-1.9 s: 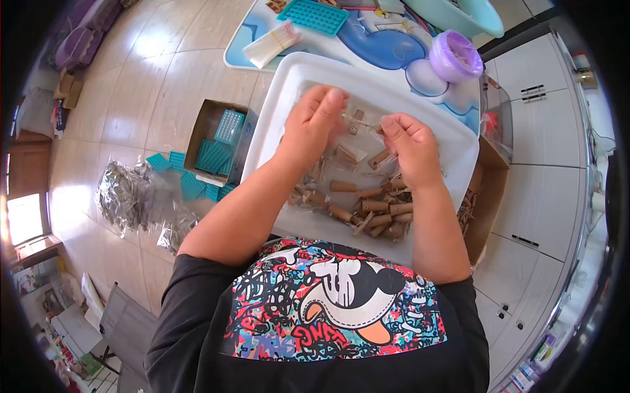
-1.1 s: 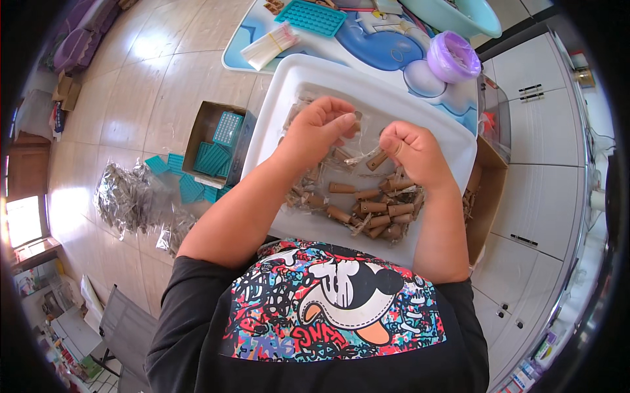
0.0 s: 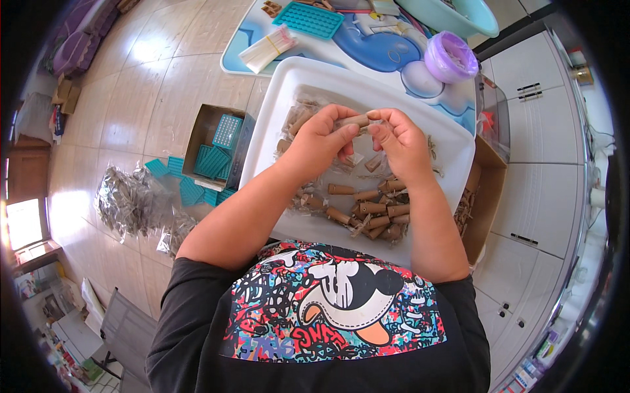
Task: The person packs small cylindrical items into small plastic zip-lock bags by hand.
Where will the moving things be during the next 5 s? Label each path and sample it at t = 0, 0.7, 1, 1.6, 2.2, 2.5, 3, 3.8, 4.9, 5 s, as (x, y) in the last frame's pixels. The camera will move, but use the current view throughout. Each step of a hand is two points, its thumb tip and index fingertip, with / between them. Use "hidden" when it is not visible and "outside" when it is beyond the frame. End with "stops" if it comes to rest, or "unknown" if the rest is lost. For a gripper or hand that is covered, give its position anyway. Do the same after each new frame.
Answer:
brown cylinder with metal charm: (352, 121) (370, 116) (367, 117) (395, 103) (404, 99) (388, 106) (374, 130) (364, 121) (346, 138) (345, 138)
small clear plastic bag: hidden hidden hidden (315, 62) (354, 123) (357, 123) (351, 145) (346, 149) (349, 146) (349, 146)
left hand: (356, 126)/(358, 120) (251, 61)/(233, 51) (243, 61)/(233, 61) (297, 64)/(297, 61) (350, 117)/(345, 118) (350, 122)/(346, 119) (360, 136)/(359, 137) (358, 124)/(362, 129) (362, 123)/(367, 118) (362, 123)/(367, 119)
right hand: (370, 125)/(368, 125) (383, 119)/(383, 111) (380, 120)/(379, 112) (405, 111)/(405, 102) (418, 109)/(416, 97) (404, 110)/(402, 103) (388, 128)/(383, 124) (382, 120)/(381, 120) (377, 122)/(376, 123) (379, 121)/(377, 124)

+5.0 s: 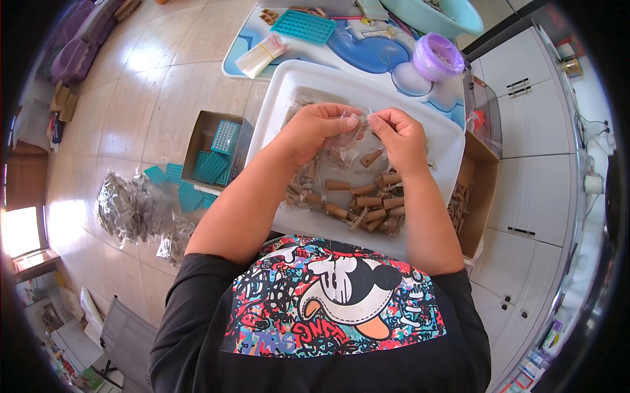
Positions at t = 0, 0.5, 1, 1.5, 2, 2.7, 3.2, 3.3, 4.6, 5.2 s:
brown cylinder with metal charm: (341, 135) (341, 136) (342, 134) (357, 144) (351, 135) (365, 137) (349, 128) (350, 129) (350, 130) hidden
small clear plastic bag: (345, 141) (342, 143) (344, 142) (358, 142) (356, 132) (365, 136) (352, 124) (352, 127) (352, 128) (305, 162)
left hand: (356, 120)/(361, 116) (350, 118)/(356, 117) (348, 113)/(356, 113) (360, 125)/(364, 119) (353, 116)/(358, 109) (369, 122)/(372, 117) (344, 106)/(345, 104) (344, 107)/(345, 106) (342, 112)/(348, 111) (296, 147)/(305, 141)
right hand: (372, 117)/(370, 121) (360, 127)/(358, 117) (359, 126)/(358, 122) (366, 117)/(368, 111) (416, 98)/(411, 111) (388, 102)/(383, 109) (388, 106)/(380, 110) (370, 114)/(367, 116) (382, 107)/(375, 111) (501, 116)/(490, 117)

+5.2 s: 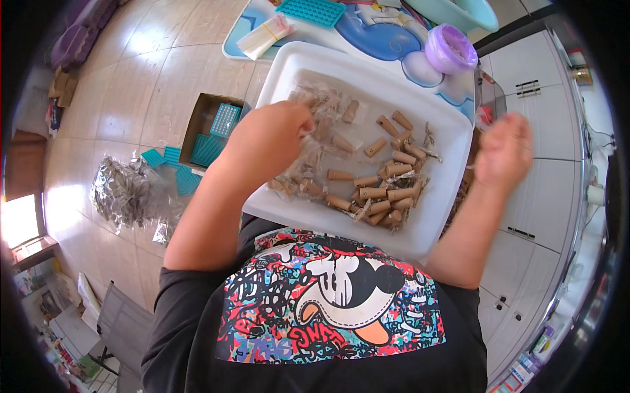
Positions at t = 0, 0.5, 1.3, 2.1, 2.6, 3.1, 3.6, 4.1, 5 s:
brown cylinder with metal charm: (375, 147) (375, 147) (374, 141) (395, 137) (381, 122) (371, 114) (373, 124) (380, 113) (368, 114)
left hand: (300, 132)/(310, 126) (329, 158)/(338, 152) (366, 151)/(361, 138) (389, 148)/(382, 133) (374, 134)/(369, 121) (366, 127)/(360, 116) (366, 112)/(360, 96) (371, 109)/(369, 102) (362, 116)/(358, 106)
right hand: (517, 117)/(506, 117) (496, 284)/(493, 287) (472, 319)/(475, 325) (511, 264)/(522, 261) (424, 142)/(427, 124) (427, 99)/(426, 87) (416, 89)/(412, 96) (392, 98)/(386, 108) (376, 123)/(375, 104)

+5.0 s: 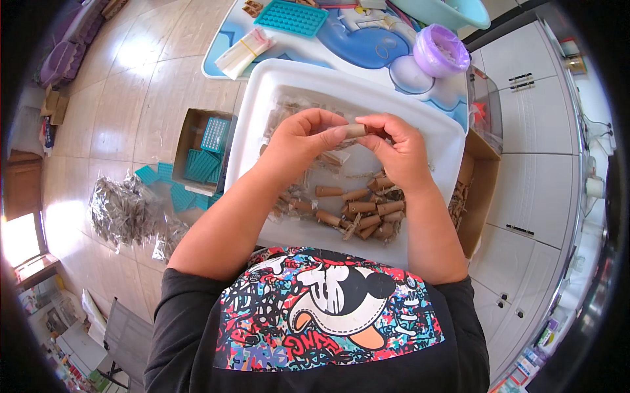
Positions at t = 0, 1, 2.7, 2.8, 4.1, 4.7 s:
brown cylinder with metal charm: (352, 131) (353, 119) (378, 108) (377, 108) (333, 149) (335, 139)
small clear plastic bag: hidden hidden (337, 116) (337, 116) (332, 150) (338, 138)
left hand: (345, 134)/(341, 122) (229, 61)/(212, 53) (329, 119)/(324, 119) (330, 119)/(325, 119) (344, 130)/(350, 130) (340, 116)/(349, 112)
right hand: (361, 139)/(359, 120) (366, 123)/(363, 112) (387, 120)/(395, 103) (386, 121)/(394, 103) (355, 143)/(348, 131) (364, 127)/(366, 119)

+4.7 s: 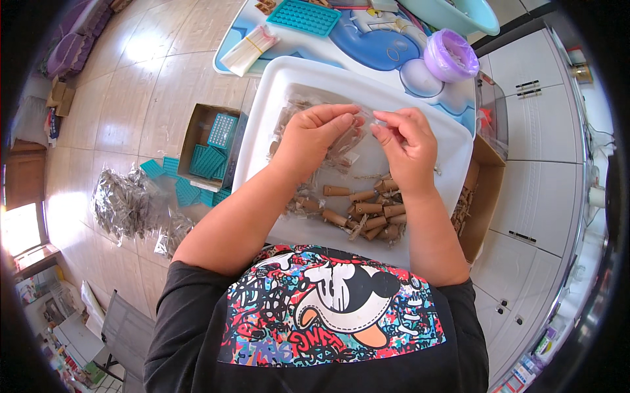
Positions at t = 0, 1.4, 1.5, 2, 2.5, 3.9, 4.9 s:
left hand: (351, 116)/(359, 113) (346, 116)/(350, 114) (342, 116)/(346, 115) (338, 123)/(346, 119) (319, 106)/(318, 75) (357, 123)/(359, 126) (231, 58)/(224, 57)
right hand: (374, 128)/(376, 120) (379, 121)/(372, 121) (379, 121)/(373, 121) (377, 121)/(372, 126) (408, 102)/(396, 106) (396, 126)/(389, 127) (370, 134)/(367, 121)

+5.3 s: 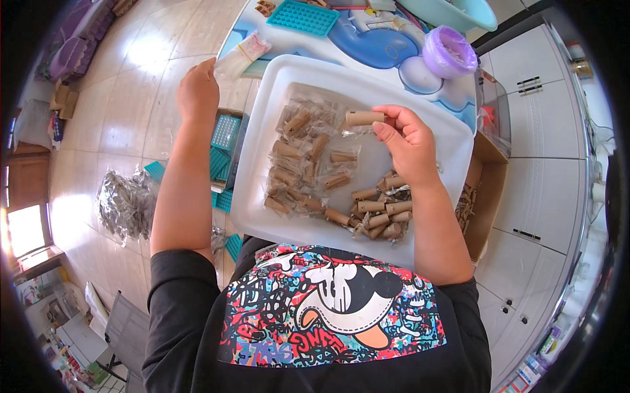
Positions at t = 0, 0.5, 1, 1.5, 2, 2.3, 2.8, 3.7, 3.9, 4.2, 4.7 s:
brown cylinder with metal charm: (365, 118) (375, 109) (372, 110) (372, 109) (384, 103) (416, 98) (388, 105) (343, 137) (348, 134) (339, 139) (339, 141)
small clear plastic bag: hidden hidden hidden hidden (251, 53) (350, 95) (352, 124) (343, 142) (351, 135) (342, 140) (340, 144)
banded bundle of plastic bags: (242, 56) (255, 54) (260, 46) stops
left hand: (212, 66)/(211, 60) (220, 66)/(219, 65) (239, 66)/(237, 58) (229, 72)/(228, 71) (230, 58)/(229, 58) (330, 94)/(326, 93) (343, 113)/(341, 106) (353, 122)/(358, 122) (353, 116)/(359, 115) (351, 117)/(353, 109) (352, 120)/(355, 111)
right hand: (375, 124)/(375, 110) (384, 118)/(386, 103) (382, 119)/(383, 103) (381, 117)/(383, 101) (392, 113)/(394, 98) (420, 113)/(429, 96) (398, 118)/(404, 99) (365, 134)/(364, 123) (374, 122)/(372, 111) (372, 129)/(371, 123) (364, 134)/(364, 127)

